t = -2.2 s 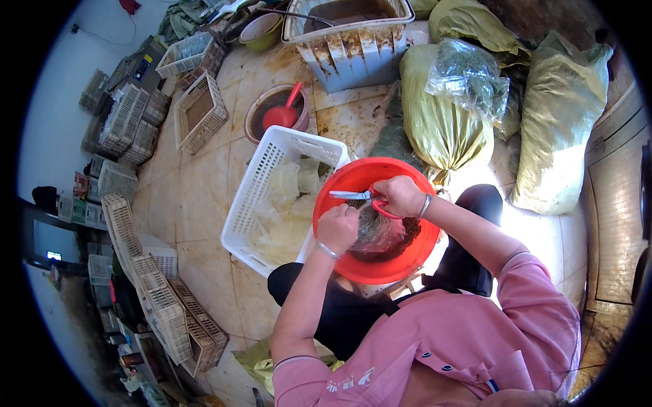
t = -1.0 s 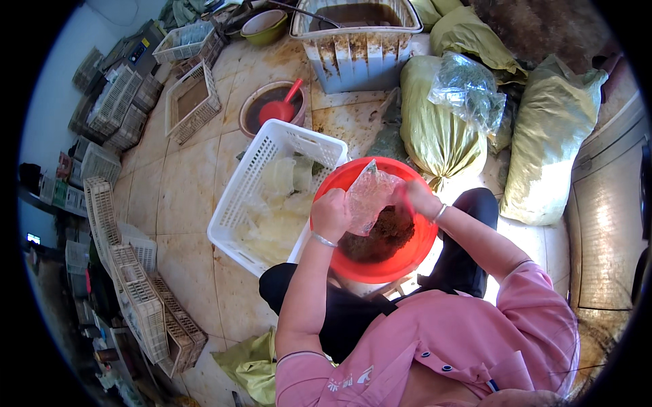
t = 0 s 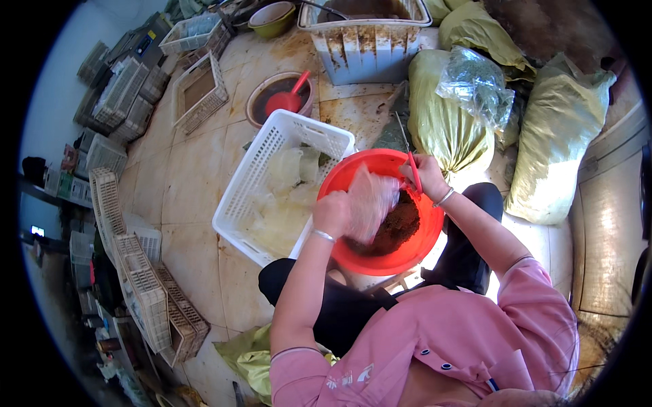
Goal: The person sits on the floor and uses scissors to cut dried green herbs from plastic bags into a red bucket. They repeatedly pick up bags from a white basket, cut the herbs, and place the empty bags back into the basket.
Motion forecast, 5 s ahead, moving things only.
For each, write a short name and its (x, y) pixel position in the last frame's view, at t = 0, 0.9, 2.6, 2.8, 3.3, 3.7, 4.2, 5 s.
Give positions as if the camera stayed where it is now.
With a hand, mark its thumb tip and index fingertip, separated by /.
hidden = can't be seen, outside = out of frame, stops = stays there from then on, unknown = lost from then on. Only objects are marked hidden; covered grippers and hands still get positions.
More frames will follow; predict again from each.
red-handled scissors: (411, 159) (396, 156) (410, 174) (408, 174) (394, 182) (387, 232) (385, 213) (377, 196)
clear plastic herb bag: (370, 203) (356, 216) hidden hidden hidden hidden hidden hidden
clear plastic herb bag: hidden hidden (308, 182) (310, 182) (302, 166) (300, 180) (335, 175) (334, 177)
left hand: (344, 198)/(342, 201) (325, 211)/(324, 217) (299, 180)/(298, 183) (300, 176)/(301, 178) (300, 171)/(300, 172) (293, 190)/(289, 180) (333, 187)/(329, 178) (337, 192)/(333, 180)
right hand: (400, 168)/(401, 172) (390, 166)/(391, 170) (400, 184)/(405, 183) (399, 184)/(403, 182) (390, 192)/(400, 191) (381, 241)/(389, 241) (373, 218)/(387, 230) (367, 198)/(381, 215)

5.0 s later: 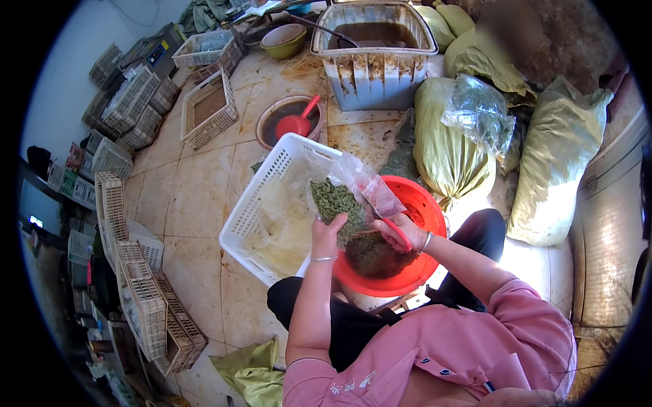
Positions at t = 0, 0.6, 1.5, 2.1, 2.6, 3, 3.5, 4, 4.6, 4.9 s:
red-handled scissors: (385, 221) (384, 212) (383, 213) (385, 204) (400, 232) (385, 196) (382, 199) (385, 201) (397, 194) (386, 205)
clear plastic herb bag: (344, 201) (349, 206) (351, 211) (355, 213) (346, 209) (357, 211) (352, 211) (357, 213) (356, 210) (362, 213)
left hand: (347, 216)/(342, 205) (352, 223)/(345, 208) (354, 227)/(344, 209) (358, 230)/(350, 210) (333, 206)/(337, 208) (337, 206)/(346, 214) (331, 205)/(341, 220) (332, 205)/(347, 208) (325, 209)/(337, 211) (334, 208)/(342, 220)
right hand: (375, 223)/(388, 238) (376, 214)/(386, 231) (374, 218)/(385, 230) (375, 207)/(383, 222) (394, 246)/(401, 249) (375, 209)/(375, 212) (373, 211)/(375, 213) (373, 212)/(376, 215) (385, 203)/(391, 206) (376, 213)/(383, 209)

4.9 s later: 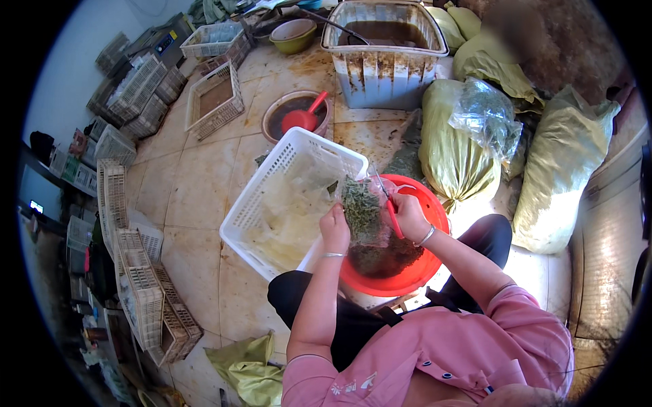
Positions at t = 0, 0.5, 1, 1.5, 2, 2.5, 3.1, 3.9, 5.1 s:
red-handled scissors: (389, 203) (407, 199) (452, 193) (438, 195) (411, 213) (418, 200) (433, 177) (422, 194) (395, 211)
clear plastic herb bag: (365, 211) (367, 214) (371, 211) (392, 202) (388, 202) (380, 206) (373, 203) (326, 187) (396, 241)
left hand: (337, 205)/(344, 217) (342, 207)/(342, 216) (361, 206)/(352, 214) (371, 202)/(366, 207) (366, 204)/(363, 206) (355, 205)/(355, 205) (348, 205)/(348, 209) (254, 209)/(263, 214) (386, 236)/(382, 231)
right hand: (379, 212)/(386, 208) (393, 209)/(398, 213) (443, 195)/(447, 200) (425, 192)/(427, 200) (407, 216)/(412, 222) (406, 207)/(407, 215) (417, 185)/(413, 190) (410, 199)/(415, 205) (393, 225)/(396, 220)

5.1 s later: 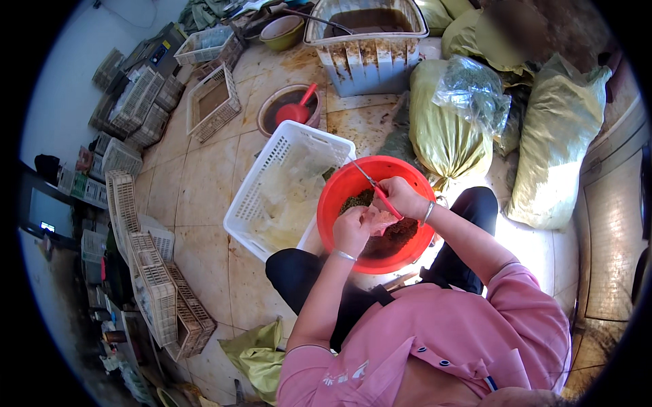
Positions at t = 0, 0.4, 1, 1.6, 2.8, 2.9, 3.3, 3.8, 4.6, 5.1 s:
red-handled scissors: (377, 189) (404, 178) (401, 170) (407, 155) (408, 173) (409, 175) (405, 175) (397, 185) (370, 189) (400, 164)
clear plastic herb bag: (379, 218) (371, 210) (364, 208) hidden hidden hidden hidden hidden hidden hidden
clear plastic herb bag: (329, 174) (329, 174) (329, 174) (329, 174) (329, 174) (326, 173) (327, 166) (304, 163) (341, 196) (345, 189)
left hand: (370, 214)/(366, 210) (350, 208)/(348, 205) (332, 203)/(332, 204) (244, 231)/(240, 235) (319, 184)/(311, 189) (325, 183)/(315, 184) (331, 184)/(329, 172) (310, 180)/(299, 174) (346, 197)/(341, 184) (341, 187)/(339, 174)
right hand: (376, 203)/(379, 199) (395, 186)/(398, 191) (390, 181)/(392, 183) (397, 163)/(401, 166) (398, 183)/(400, 182) (398, 185)/(400, 184) (396, 185)/(399, 183) (390, 193)/(396, 191) (370, 195)/(373, 188) (393, 180)/(394, 178)

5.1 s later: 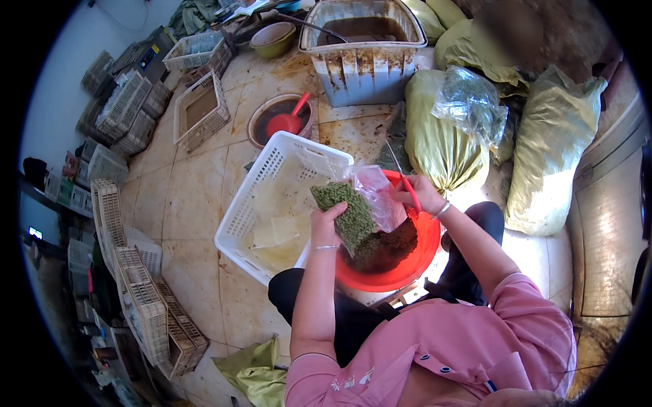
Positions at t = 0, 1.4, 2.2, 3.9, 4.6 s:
red-handled scissors: (403, 179) (389, 226) (384, 215) (377, 206) (381, 199)
clear plastic herb bag: (352, 209) (337, 205) (347, 211) (351, 219) (348, 222)
left hand: (344, 204)/(341, 191) (330, 205)/(327, 192) (345, 212)/(342, 197) (350, 209)/(350, 201) (347, 215)/(340, 198)
right hand: (397, 196)/(397, 194) (384, 229)/(397, 247) (377, 219)/(372, 211) (378, 209)/(380, 202) (367, 213)/(369, 213)

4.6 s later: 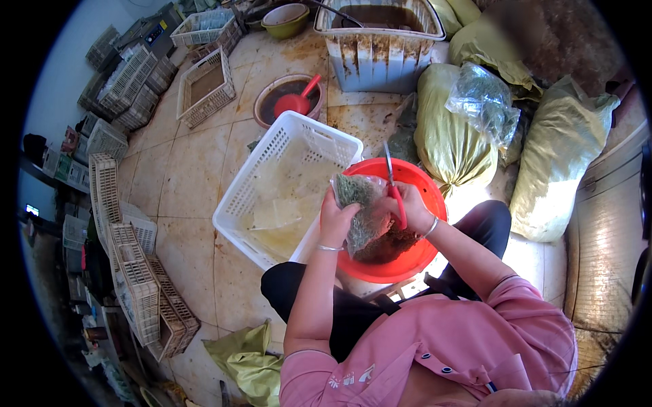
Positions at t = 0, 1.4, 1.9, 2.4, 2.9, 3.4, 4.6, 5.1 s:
red-handled scissors: (393, 187) (371, 191) (411, 162) (434, 178) (421, 162) (419, 166) (379, 205) (387, 192)
clear plastic herb bag: (362, 208) (373, 212) (381, 200) (396, 208) (381, 194) (378, 204) (376, 224) (381, 221)
left hand: (357, 201)/(351, 183) (366, 208)/(364, 187) (338, 202)/(337, 199) (359, 201)/(358, 204) (348, 195)/(349, 196) (344, 198)/(346, 200) (366, 212)/(364, 210) (359, 211)/(342, 184)
right hand: (378, 201)/(380, 201) (379, 197)/(372, 188) (404, 176)/(407, 173) (425, 188)/(426, 182) (415, 169)/(418, 172) (410, 175)/(415, 177) (384, 212)/(385, 204) (388, 200)/(393, 197)

